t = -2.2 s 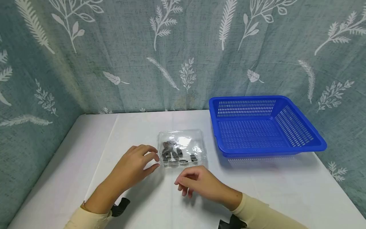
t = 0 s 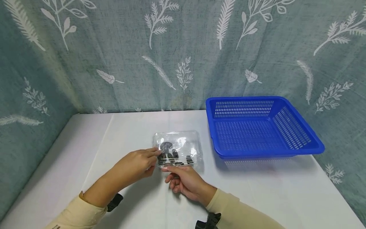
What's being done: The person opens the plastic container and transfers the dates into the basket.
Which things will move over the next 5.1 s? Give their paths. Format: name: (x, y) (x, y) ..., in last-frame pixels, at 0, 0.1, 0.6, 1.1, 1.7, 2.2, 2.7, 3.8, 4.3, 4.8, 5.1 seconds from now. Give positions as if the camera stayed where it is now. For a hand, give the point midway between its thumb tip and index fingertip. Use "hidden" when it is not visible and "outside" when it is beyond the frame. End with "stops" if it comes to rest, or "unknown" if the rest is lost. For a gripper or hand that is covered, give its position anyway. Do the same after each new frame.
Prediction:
clear plastic clamshell container: (177, 150) (177, 150) (177, 150) (177, 150) (177, 149) (177, 148) (177, 149) (175, 142) (174, 145) stops
left hand: (146, 165) (146, 164) (146, 165) (148, 164) (162, 159) (178, 154) (171, 133) (150, 131) (147, 138) (149, 141) (148, 141)
right hand: (160, 169) (160, 169) (160, 169) (174, 174) (195, 162) (195, 162) (195, 163) (193, 166) (193, 168) (196, 172) (188, 176)

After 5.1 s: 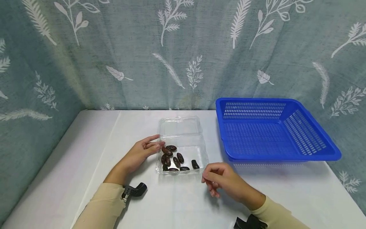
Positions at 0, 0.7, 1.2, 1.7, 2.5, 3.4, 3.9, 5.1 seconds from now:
dark brown date: (180, 158) (180, 158) (180, 158) (179, 158) (178, 160) (177, 152) (191, 139) (239, 132)
right hand: (198, 178) (171, 144) (173, 153) (174, 156) (174, 159) (174, 153) (189, 139) (235, 132)

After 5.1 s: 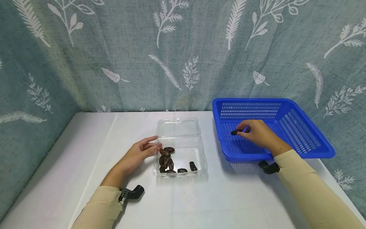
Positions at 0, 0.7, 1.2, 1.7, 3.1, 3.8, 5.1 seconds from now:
dark brown date: (171, 164) (171, 164) (171, 164) (171, 164) (171, 165) (173, 164) (232, 124)
right hand: (232, 133) (230, 139) (226, 127) (188, 142) (165, 162) (169, 164) (228, 125)

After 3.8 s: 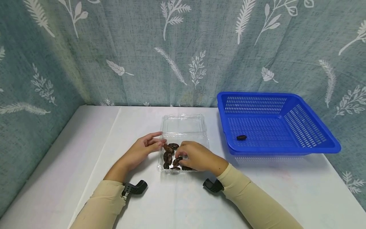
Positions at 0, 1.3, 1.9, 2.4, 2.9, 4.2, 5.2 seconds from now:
dark brown date: (177, 161) (239, 122) (242, 128) (239, 133) stops
right hand: (173, 160) (235, 123) (237, 128) (234, 133) (234, 124) (168, 149) (166, 156)

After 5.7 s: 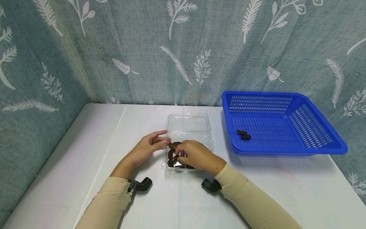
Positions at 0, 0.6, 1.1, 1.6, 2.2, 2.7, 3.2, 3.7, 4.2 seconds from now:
dark brown date: (175, 159) (177, 152) (218, 127) (240, 123) (245, 127) (243, 130) (240, 127) stops
right hand: (173, 158) (175, 152) (215, 129) (236, 125) (242, 128) (240, 129) (232, 118) (196, 134) (174, 146)

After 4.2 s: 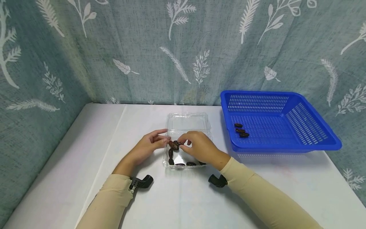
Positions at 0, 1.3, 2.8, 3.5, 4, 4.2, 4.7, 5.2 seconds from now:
pair of brown dates stuck together: (174, 146) (174, 146) (221, 120) (249, 121) (250, 128) (250, 130) stops
right hand: (174, 144) (170, 148) (218, 123) (244, 122) (245, 128) (245, 129) (245, 127) (228, 122)

